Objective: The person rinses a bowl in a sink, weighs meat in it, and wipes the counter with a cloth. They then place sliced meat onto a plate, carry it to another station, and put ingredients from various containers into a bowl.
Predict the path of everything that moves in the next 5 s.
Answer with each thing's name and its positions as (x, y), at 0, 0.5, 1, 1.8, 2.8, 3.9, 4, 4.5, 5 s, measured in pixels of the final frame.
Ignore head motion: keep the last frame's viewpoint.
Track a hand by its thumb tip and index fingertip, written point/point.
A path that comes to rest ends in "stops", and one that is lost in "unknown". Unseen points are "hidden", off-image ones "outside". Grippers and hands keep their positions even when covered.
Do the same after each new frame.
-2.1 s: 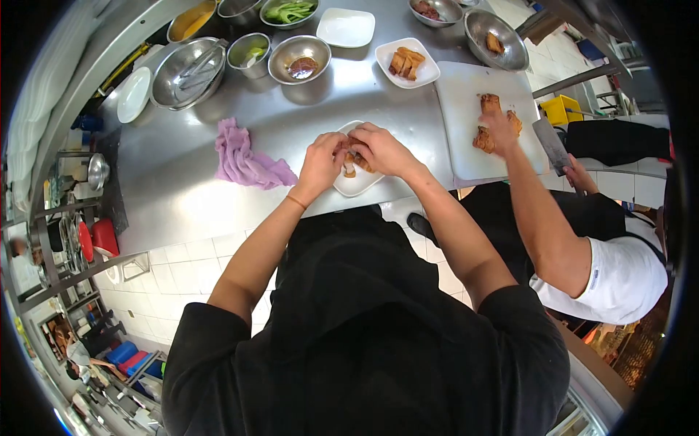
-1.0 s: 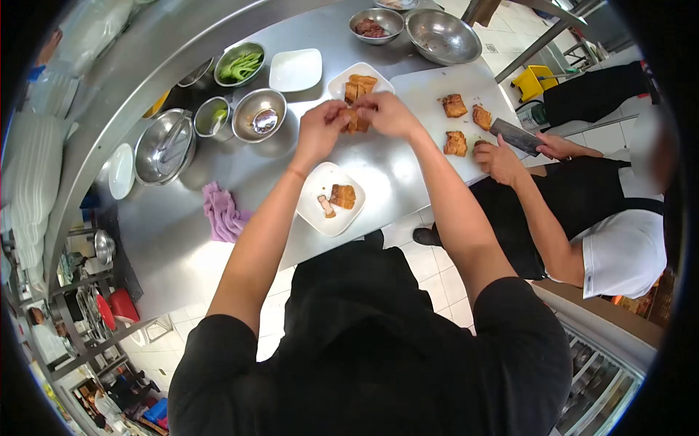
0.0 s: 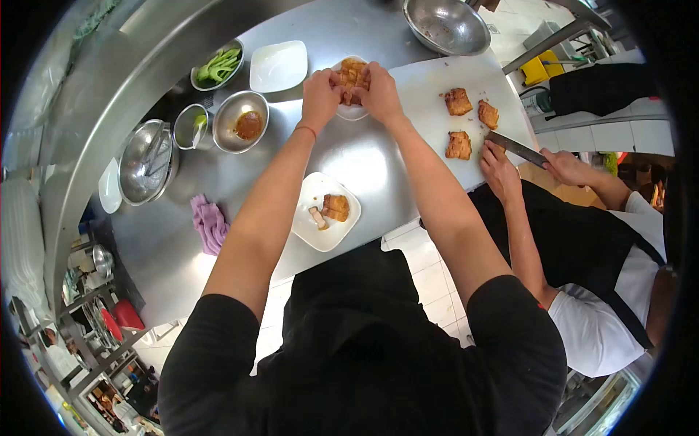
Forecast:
bunch of fried meat slices: (335, 207) (335, 207) (325, 201) (320, 201) (351, 99) hidden hidden hidden (341, 100)
left hand: (340, 84)/(336, 78) (320, 208)/(318, 200) (314, 230)/(311, 214) (315, 215)/(311, 198) (343, 96)/(333, 83) (373, 92)/(346, 60) (371, 94)/(344, 64) (375, 96)/(346, 59) (316, 94)/(318, 97)
right hand: (356, 85)/(366, 69) (350, 205)/(339, 201) (330, 219)/(319, 202) (329, 214)/(321, 190) (360, 100)/(368, 94) (386, 87)/(381, 68) (383, 85)/(384, 65) (378, 98)/(370, 111) (356, 205)/(360, 193)

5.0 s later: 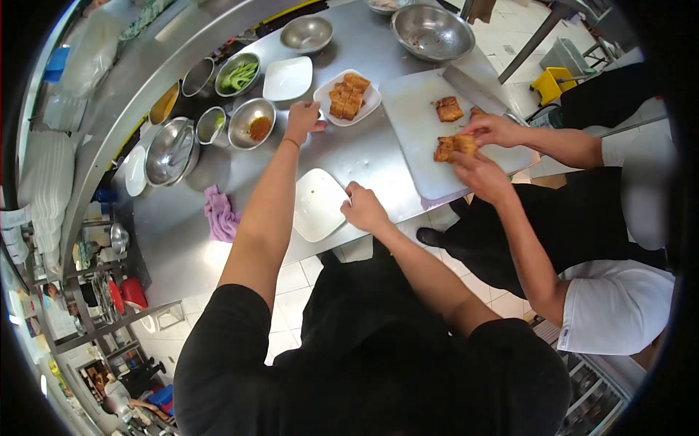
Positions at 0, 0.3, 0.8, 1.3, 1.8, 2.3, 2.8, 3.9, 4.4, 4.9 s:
white square plate: (320, 205) (365, 187) (364, 185) (360, 191) stops
white square plate with sliced meat: (347, 98) (347, 99) (304, 158) (218, 245) (168, 349) (171, 401) (160, 409) (163, 417) hidden hidden
bunch of fried meat slices: (346, 98) (347, 97) (308, 153) (230, 232) (173, 340) hidden hidden hidden hidden hidden
bunch of fried meat slices: (342, 110) (343, 110) (305, 171) (223, 257) (173, 354) (173, 401) (160, 409) hidden hidden hidden
left hand: (317, 103)/(320, 106) (326, 106)/(329, 99) (286, 170)/(284, 161) (204, 257)/(201, 246) (167, 358)/(165, 350) (176, 404)/(176, 401) (166, 410)/(166, 407) (165, 419)/(165, 418) (146, 380)/(145, 379) (148, 344)/(147, 340)
right hand: (344, 201)/(351, 192) (396, 186)/(407, 179) (366, 207)/(375, 196) (201, 268)/(190, 253) (164, 362)/(148, 354) (172, 402)/(170, 407) (157, 411)/(156, 416) (144, 381)/(143, 378) (163, 389)/(165, 385) (194, 397)/(200, 396)

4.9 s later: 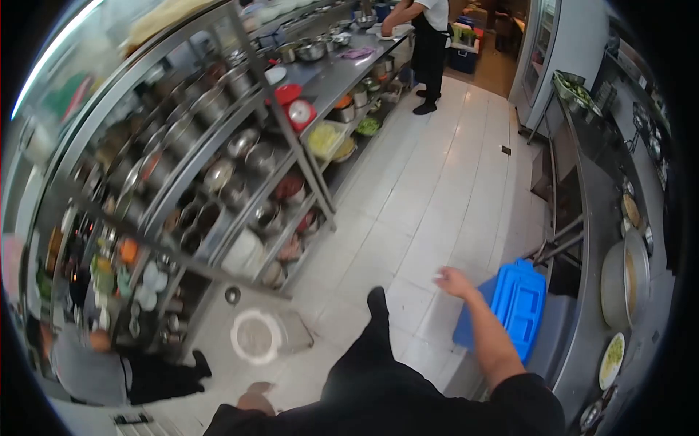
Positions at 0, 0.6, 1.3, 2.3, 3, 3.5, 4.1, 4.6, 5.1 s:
purple cloth: (356, 53) (356, 53) (328, 91) (366, 53) stops
small steel bowl: (263, 100) (263, 100) (261, 101) (331, 76) (354, 64) (452, 90) (495, 85) (602, 154) (602, 165)
steel bowl with residue: (335, 34) (335, 34) (335, 34) hidden (405, 65) (578, 121) (600, 186) stops
faucet handle: hidden hidden hidden hidden hidden (615, 123) (624, 162) stops
left hand: (268, 372)/(262, 372) (308, 61)/(309, 60) (245, 103)/(244, 103) (331, 76)/(328, 76) (352, 70)/(349, 71) (443, 93)/(444, 96) (491, 84)/(486, 86) (599, 151)/(598, 152) (597, 160)/(599, 162)
right hand: (434, 280)/(438, 272) (441, 200)/(442, 203) (335, 89)/(330, 90) (345, 26)/(346, 29) (418, 63)/(422, 64) (584, 126)/(586, 128) (629, 166)/(627, 167) (614, 161)/(612, 160) (625, 170)/(623, 169)

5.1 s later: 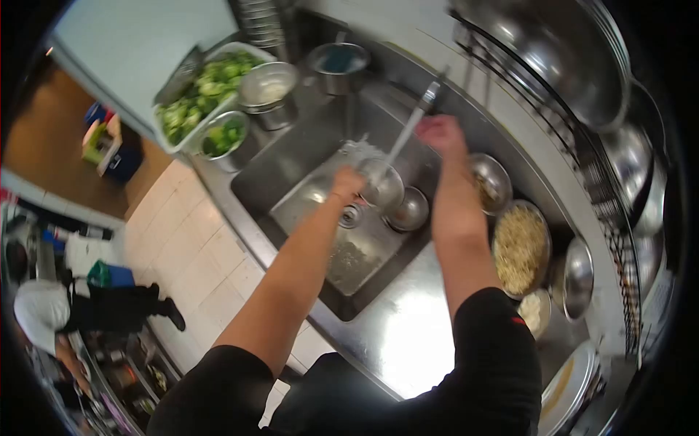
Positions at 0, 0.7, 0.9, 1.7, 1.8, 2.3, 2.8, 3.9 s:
purple cloth: (115, 410) (115, 410) (115, 410) (115, 410) (115, 410) (117, 405) (76, 340) (73, 340)
small steel bowl: (379, 183) (329, 214) (226, 227) (129, 431) outside outside stops
steel cleaver: (63, 317) (63, 317) (63, 317) (63, 317) (63, 317) (63, 317) (63, 317) (48, 329)
left hand: (358, 183)/(364, 172) (221, 393)/(209, 373) outside outside/(204, 431) outside outside (64, 347)/(64, 344) (42, 327)/(39, 320)
right hand: (433, 114)/(425, 115) (336, 216)/(344, 209) (255, 204)/(253, 189) (121, 422)/(123, 421) (128, 430)/(130, 428) (112, 401)/(112, 403) (79, 346)/(76, 347) (73, 340)/(72, 341)

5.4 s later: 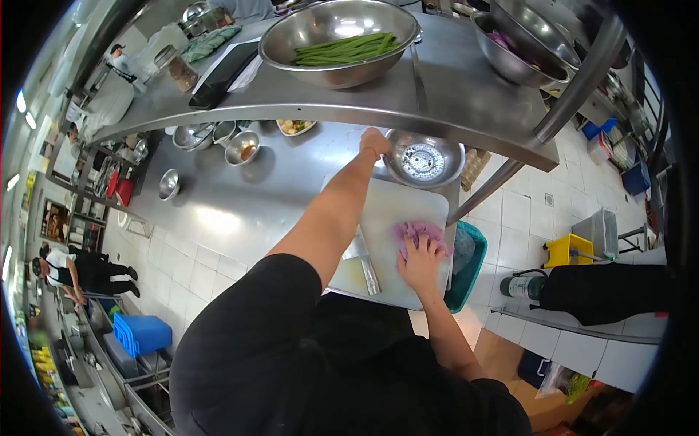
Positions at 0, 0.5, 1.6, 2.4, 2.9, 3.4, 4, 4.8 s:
purple cloth: (422, 238) (423, 238) (417, 236) (346, 143) (314, 96) (322, 141) (301, 219) (228, 251)
large steel bowl: (423, 157) (425, 156) (420, 150) (407, 147) stops
white square dish: (295, 125) (295, 125) (295, 125) (275, 163) (205, 208) (201, 209) (201, 209) hidden
steel bowl with brown sauce: (242, 148) (242, 148) (242, 148) (242, 148) (242, 148) (240, 148) (249, 137) (285, 134)
left hand: (384, 142)/(379, 140) (397, 140)/(397, 137) (385, 143)/(380, 145) (265, 173)/(272, 177) (204, 226)/(209, 224) (232, 160)/(231, 164) (240, 144)/(239, 145) (169, 189)/(169, 199)
right hand: (401, 252)/(409, 234) (402, 251)/(410, 236) (405, 249)/(408, 233) (336, 134)/(341, 125) (310, 105)/(305, 97) (307, 145)/(301, 136) (283, 213)/(289, 198) (216, 247)/(215, 242)

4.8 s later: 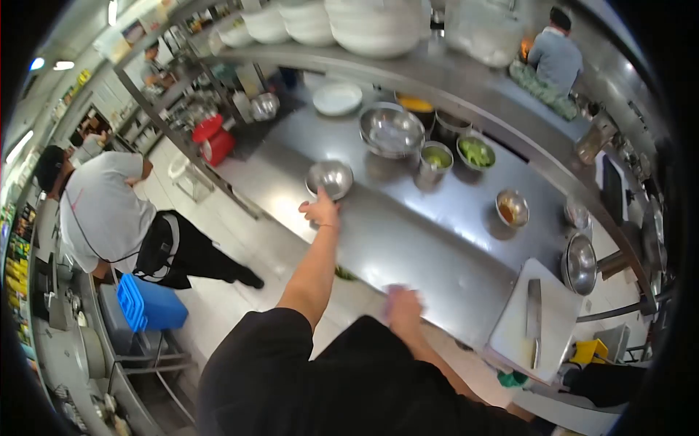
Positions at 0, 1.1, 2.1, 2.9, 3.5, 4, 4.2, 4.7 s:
purple cloth: (400, 301) (351, 190) (351, 190) (351, 190) (351, 190) hidden hidden hidden
small steel bowl: (329, 180) (201, 261) (145, 153) (155, 138) stops
metal spoon: hidden hidden hidden (159, 125) (153, 138) (166, 124) (161, 122) (151, 138)
left hand: (327, 187)/(316, 197) (199, 265)/(198, 262) (142, 160)/(146, 154) (151, 141)/(156, 140) stops
right hand: (401, 297)/(399, 289) (251, 239)/(255, 239) (169, 122)/(171, 122) (158, 131)/(158, 131) (156, 132)/(157, 131) (167, 121)/(168, 123) (162, 121)/(162, 122) (151, 142)/(151, 138)

